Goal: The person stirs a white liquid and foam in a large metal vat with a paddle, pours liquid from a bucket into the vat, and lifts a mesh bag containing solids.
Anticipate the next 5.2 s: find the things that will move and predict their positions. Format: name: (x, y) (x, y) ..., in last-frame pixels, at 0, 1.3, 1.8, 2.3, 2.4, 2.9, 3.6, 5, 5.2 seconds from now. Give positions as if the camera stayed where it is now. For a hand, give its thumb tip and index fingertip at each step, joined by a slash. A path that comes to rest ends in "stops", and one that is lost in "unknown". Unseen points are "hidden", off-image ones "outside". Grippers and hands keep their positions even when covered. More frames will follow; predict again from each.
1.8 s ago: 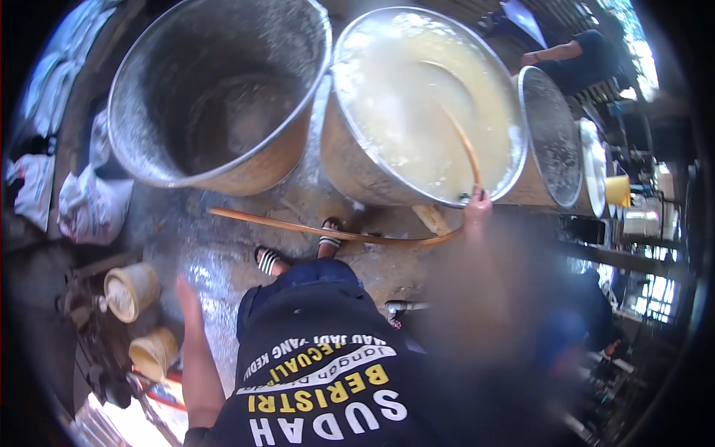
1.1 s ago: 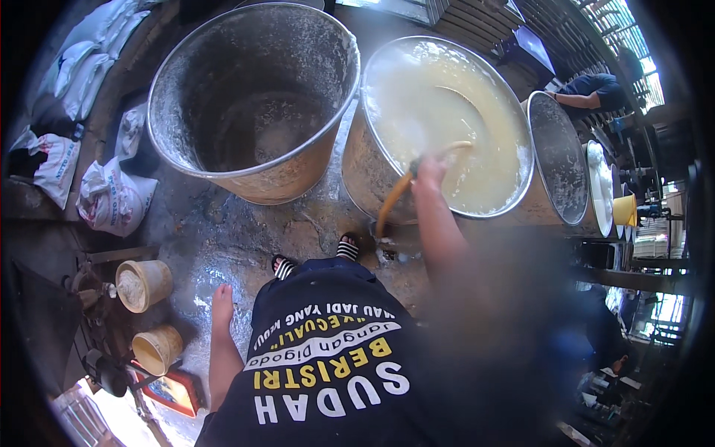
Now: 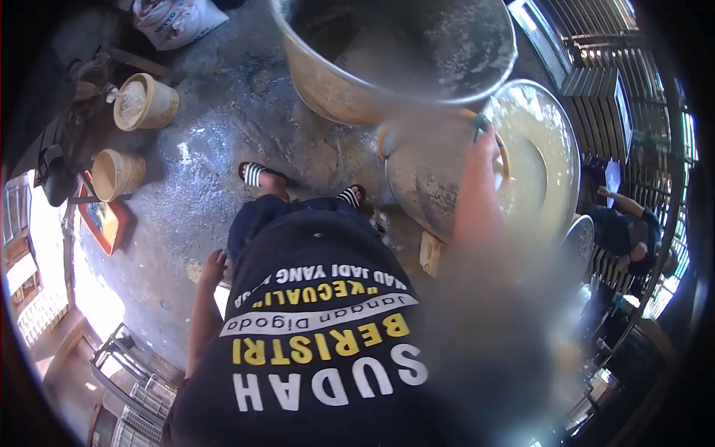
left hand: (224, 253)/(224, 249) (163, 244)/(171, 247) (137, 213)/(145, 217) (92, 198)/(97, 199) (95, 183)/(98, 183) (105, 174)/(110, 172) (111, 168)/(115, 165) (341, 156)/(335, 157) (401, 225)/(402, 222)
right hand: (486, 128)/(487, 139) (242, 79)/(244, 82) (174, 57)/(179, 60) (206, 139)/(208, 145) (198, 139)/(199, 145) (207, 177)/(211, 180) (196, 238)/(204, 236) (289, 314)/(284, 312) (271, 303)/(270, 302)

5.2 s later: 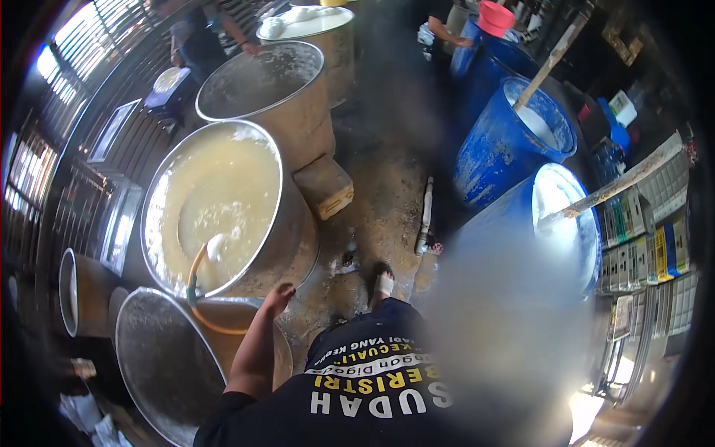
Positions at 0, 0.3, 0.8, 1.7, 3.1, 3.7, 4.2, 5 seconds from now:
left hand: (298, 292)/(297, 288) (305, 278)/(305, 277) (319, 238)/(321, 239) (340, 117)/(338, 121) (329, 67)/(330, 72) (345, 78)/(342, 85) (369, 75)/(369, 81) (340, 75)/(340, 82)
right hand: (437, 337)/(438, 336) (427, 306)/(427, 310) (436, 186)/(436, 189) (427, 151)/(425, 154) (373, 35)/(373, 37) outside outside outside

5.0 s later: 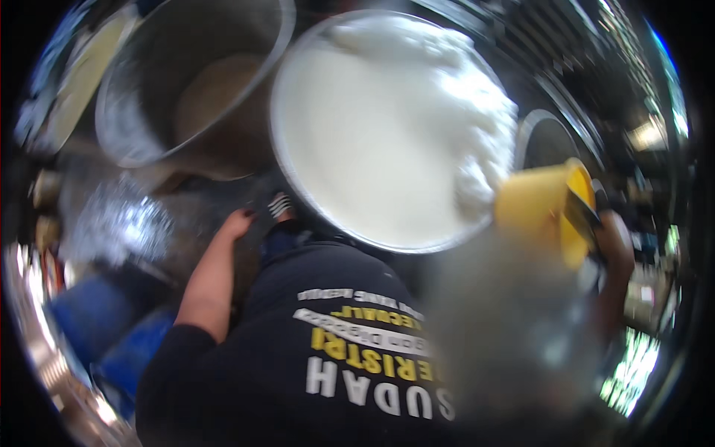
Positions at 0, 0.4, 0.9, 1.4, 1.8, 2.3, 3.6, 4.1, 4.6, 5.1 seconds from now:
flat blue-grey paddle: (581, 215) (614, 216) (373, 191) (333, 173) (401, 181) (332, 200) (332, 203) (339, 154) (413, 184) (324, 190)
left hand: (255, 217)/(253, 215) (240, 227)/(238, 226) (249, 223)/(247, 219) (227, 224)/(225, 223) (230, 235)/(229, 231) (225, 213)/(225, 211) (227, 221)/(227, 218) (221, 225)/(221, 223) (245, 222)/(245, 217) (234, 231)/(234, 230)
right hand: (596, 230)/(599, 220) (637, 248)/(643, 238) (416, 230)/(428, 229) (351, 192)/(353, 190) (416, 195)/(420, 191) (362, 212)/(362, 206) (366, 220)/(368, 218) (352, 174)/(354, 172) (423, 197)/(429, 202) (360, 207)/(368, 206)

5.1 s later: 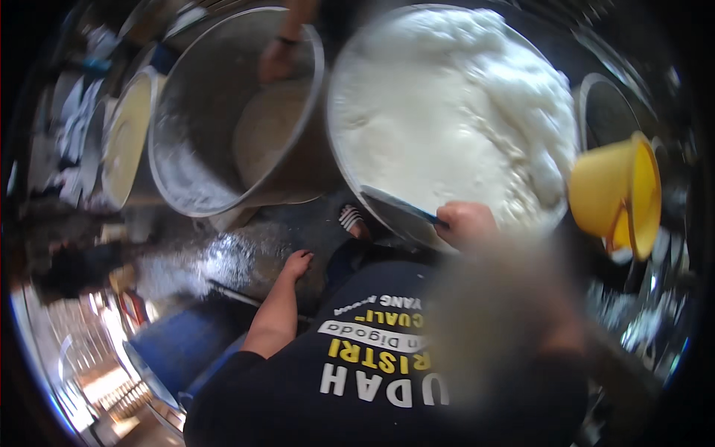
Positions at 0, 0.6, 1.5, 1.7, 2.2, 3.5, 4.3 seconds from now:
flat blue-grey paddle: (404, 215) (403, 212) (401, 208) (398, 182) (468, 192) (404, 139) (511, 168)
left hand: (313, 254)/(313, 254) (310, 260)/(310, 256) (317, 247)/(316, 244) (310, 262)/(309, 259) (314, 267)/(314, 261) (275, 232)/(279, 229) (311, 227)/(315, 224)
right hand: (442, 227)/(450, 225) (437, 173)/(446, 172) (434, 213)/(441, 212) (416, 191)/(422, 189) (473, 189)/(479, 189) (413, 163)/(419, 161) (512, 206)/(518, 208)

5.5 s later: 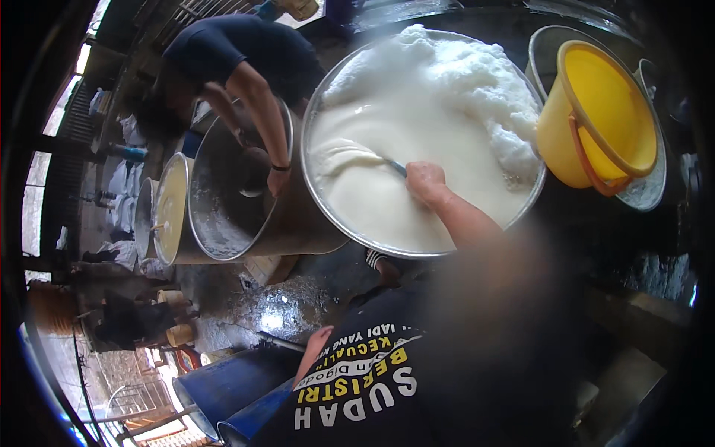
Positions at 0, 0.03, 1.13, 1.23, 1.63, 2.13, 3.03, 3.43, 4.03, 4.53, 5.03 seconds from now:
yellow bucket with orange handle: (595, 117) (595, 117) (595, 117) (595, 117) (595, 117) (595, 117) (604, 140) (531, 83) (370, 161) (425, 199) (604, 330)
flat blue-grey paddle: (397, 168) (401, 164) (355, 211) (352, 201) (372, 173) (453, 172) (434, 174) (425, 175) (572, 166) (572, 175) (572, 175)
left hand: (331, 332)/(332, 327) (331, 327)/(333, 323) (349, 343)/(351, 339) (352, 353)/(355, 349) (346, 354)/(347, 351) (402, 208)/(403, 191) (582, 149)/(596, 132) (535, 102)/(531, 84) (263, 203)/(237, 203) (299, 239)/(284, 219) (586, 369)/(586, 356)
right hand: (415, 178)/(414, 178) (419, 180)/(418, 179) (388, 208)/(388, 210) (382, 201)/(382, 202) (395, 181)/(394, 180) (462, 185)/(465, 183) (391, 213)/(388, 213) (435, 195)/(437, 193) (568, 178)/(561, 183) (561, 255)/(559, 258) (581, 434)/(579, 431)

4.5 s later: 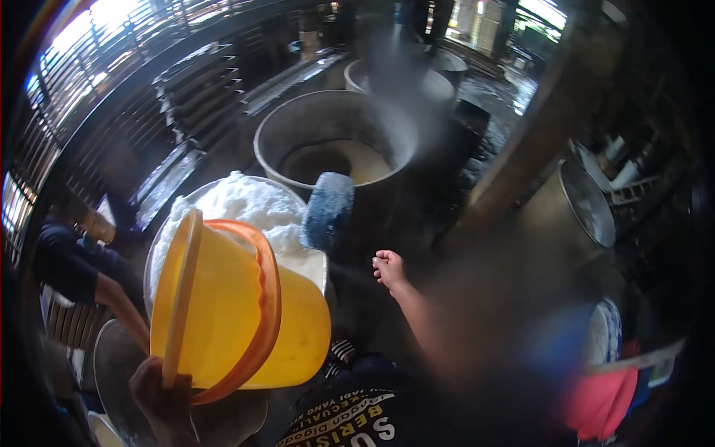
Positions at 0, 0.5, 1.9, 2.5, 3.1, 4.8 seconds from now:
yellow bucket with orange handle: (237, 307) (424, 243) (594, 240) (577, 208) (571, 224) (581, 212)
left hand: (189, 373)/(174, 370) (434, 269)/(418, 267) (526, 98)/(516, 86) (518, 117)/(508, 109) (527, 152)/(519, 145) (482, 221)/(469, 218)
right hand: (377, 253)/(379, 256) (532, 275)/(529, 276) (627, 237)/(620, 241) (587, 175)/(588, 181) (573, 184)/(575, 189) (630, 174)/(629, 171)

